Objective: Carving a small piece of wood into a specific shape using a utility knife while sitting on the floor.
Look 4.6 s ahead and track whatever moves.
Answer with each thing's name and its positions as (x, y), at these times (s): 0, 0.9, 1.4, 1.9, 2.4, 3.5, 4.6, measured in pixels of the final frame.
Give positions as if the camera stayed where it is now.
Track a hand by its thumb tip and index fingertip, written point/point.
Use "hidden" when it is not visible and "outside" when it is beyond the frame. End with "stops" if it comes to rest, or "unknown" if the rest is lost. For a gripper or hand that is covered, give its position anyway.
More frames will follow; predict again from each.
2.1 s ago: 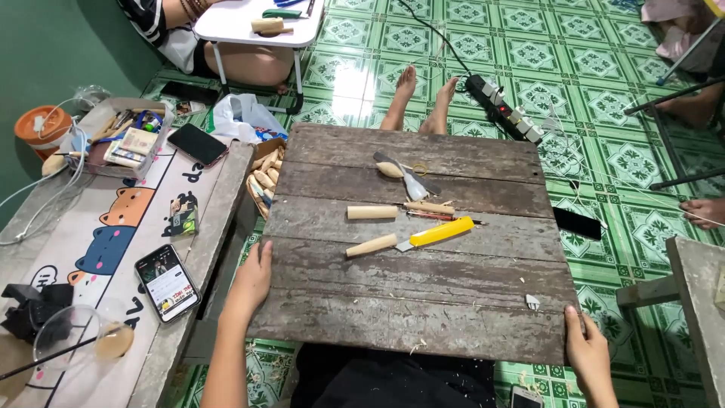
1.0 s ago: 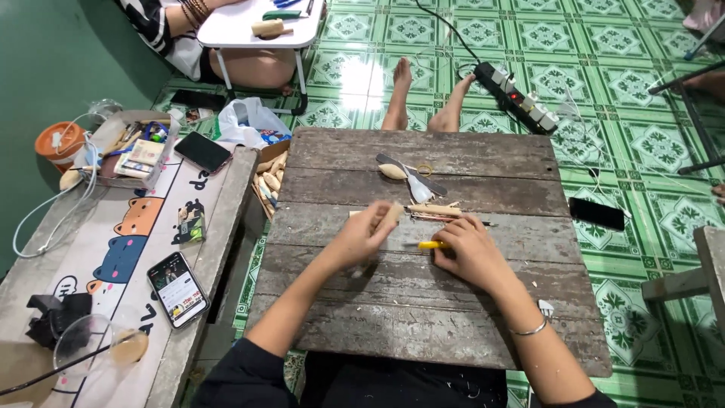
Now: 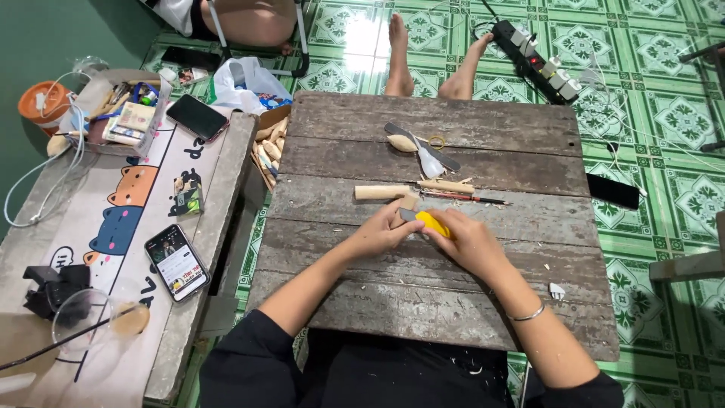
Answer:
left hand: (423, 226)/(415, 222) (421, 228)/(405, 227) (424, 230)/(404, 231) (424, 224)/(411, 222) (424, 224)/(412, 229) (426, 234)/(406, 236) (419, 216)/(400, 229)
right hand: (425, 231)/(424, 214) (425, 231)/(427, 210) (427, 232)/(423, 207) (434, 223)/(435, 196) (427, 233)/(426, 212) (423, 238)/(422, 216) (426, 231)/(426, 209)

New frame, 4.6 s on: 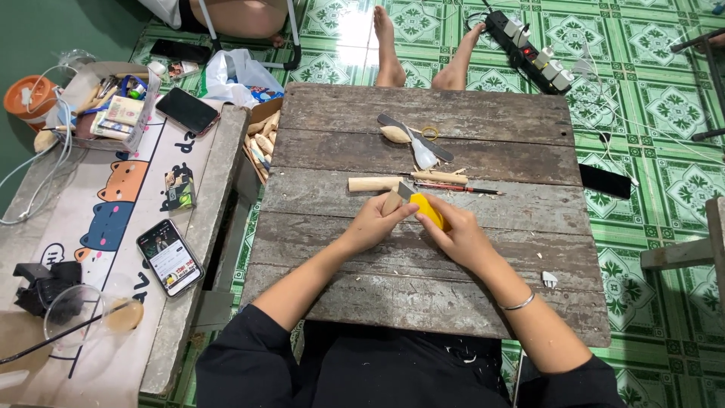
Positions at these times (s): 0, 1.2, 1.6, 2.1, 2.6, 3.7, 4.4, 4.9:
left hand: (414, 205)/(395, 219) (415, 213)/(405, 211) (413, 212)/(416, 191) (415, 209)/(404, 203) (414, 206)/(396, 212) (423, 218)/(406, 217) (418, 223)/(415, 204) (410, 206)/(399, 215)

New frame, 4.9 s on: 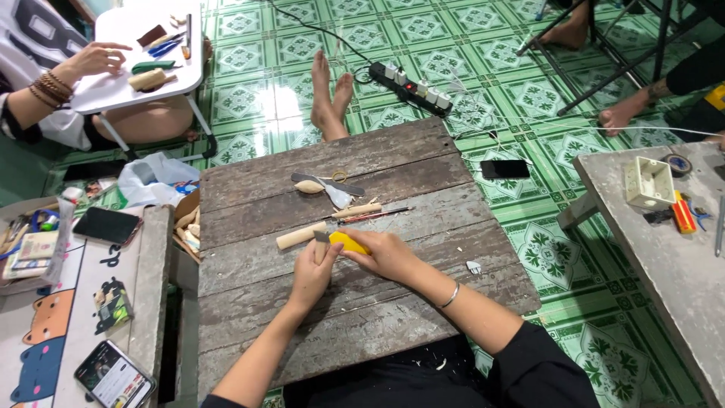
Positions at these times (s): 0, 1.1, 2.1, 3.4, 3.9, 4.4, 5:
left hand: (337, 245)/(332, 256) (346, 252)/(326, 253) (339, 247)/(325, 249) (339, 251)/(329, 247) (337, 244)/(314, 253) (335, 248)/(317, 260) (343, 259)/(324, 261)
right hand: (344, 255)/(335, 230) (352, 247)/(347, 223) (345, 255)/(337, 234) (346, 257)/(336, 237) (348, 258)/(338, 234) (348, 256)/(337, 234) (345, 266)/(335, 246)

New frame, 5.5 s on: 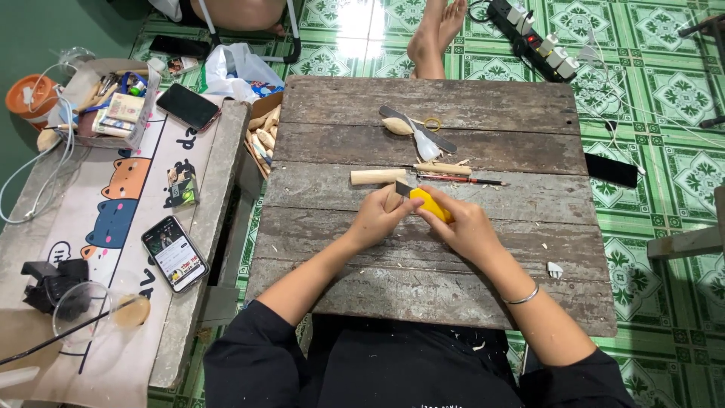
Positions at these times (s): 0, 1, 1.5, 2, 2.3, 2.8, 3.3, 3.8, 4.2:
left hand: (418, 201)/(397, 210) (422, 212)/(397, 216) (412, 196)/(406, 195) (419, 204)/(412, 197) (421, 210)/(408, 207) (438, 208)/(417, 206) (423, 211)/(415, 201) (422, 217)/(413, 204) (419, 222)/(410, 216)
right hand: (423, 217)/(421, 189) (425, 216)/(427, 197) (432, 209)/(438, 187) (426, 216)/(423, 194) (427, 217)/(424, 193) (428, 219)/(423, 195) (420, 225)/(417, 201) (432, 216)/(417, 205) (431, 220)/(417, 214)

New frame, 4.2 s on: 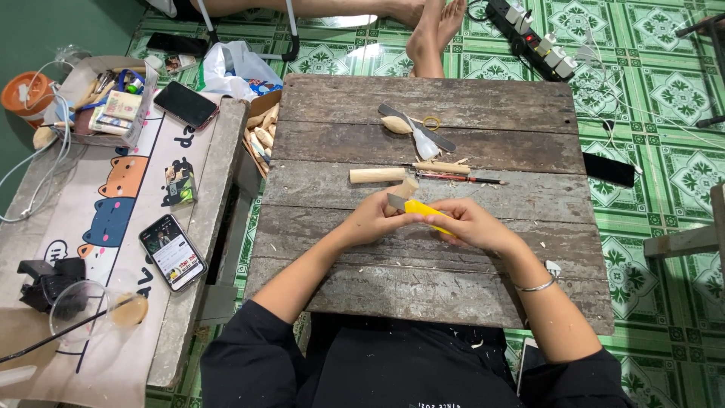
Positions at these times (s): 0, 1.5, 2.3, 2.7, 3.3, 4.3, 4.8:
yellow utility knife: (424, 213) (420, 197) (421, 200) (431, 202) (428, 213) (428, 206) (433, 215)
left hand: (416, 220)/(407, 214) (421, 190)/(400, 206) (416, 195)/(396, 199) (423, 206)/(413, 204) (411, 205)/(417, 188) (403, 202)/(396, 211) (410, 201)/(407, 184)
right hand: (428, 218)/(414, 213) (424, 202)/(411, 190) (422, 205)/(411, 192) (434, 210)/(425, 198) (426, 211)/(422, 221) (428, 206)/(419, 206) (426, 227)/(424, 204)

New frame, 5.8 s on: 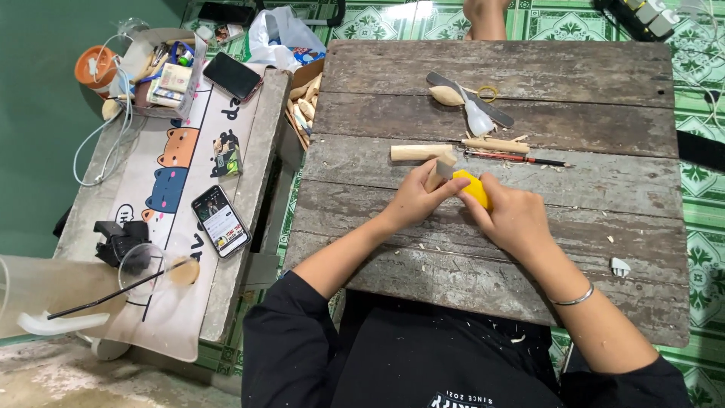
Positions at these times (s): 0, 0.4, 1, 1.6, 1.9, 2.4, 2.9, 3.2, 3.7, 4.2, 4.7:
left hand: (467, 181)/(452, 183) (469, 200)/(462, 184) (469, 186)/(453, 185) (466, 187)/(450, 190) (481, 197)/(457, 184) (467, 190)/(446, 191) (463, 198)/(443, 169) (466, 199)/(454, 177) (460, 199)/(452, 159) (467, 196)/(454, 184) (476, 191)/(452, 189)
right hand: (464, 200)/(485, 195) (470, 209)/(487, 201) (467, 201)/(486, 199) (468, 200)/(486, 197) (468, 205)/(486, 204) (467, 202)/(489, 199) (465, 206)/(470, 186) (466, 206)/(469, 183) (474, 198)/(479, 175) (465, 208)/(465, 185) (463, 208)/(465, 182)

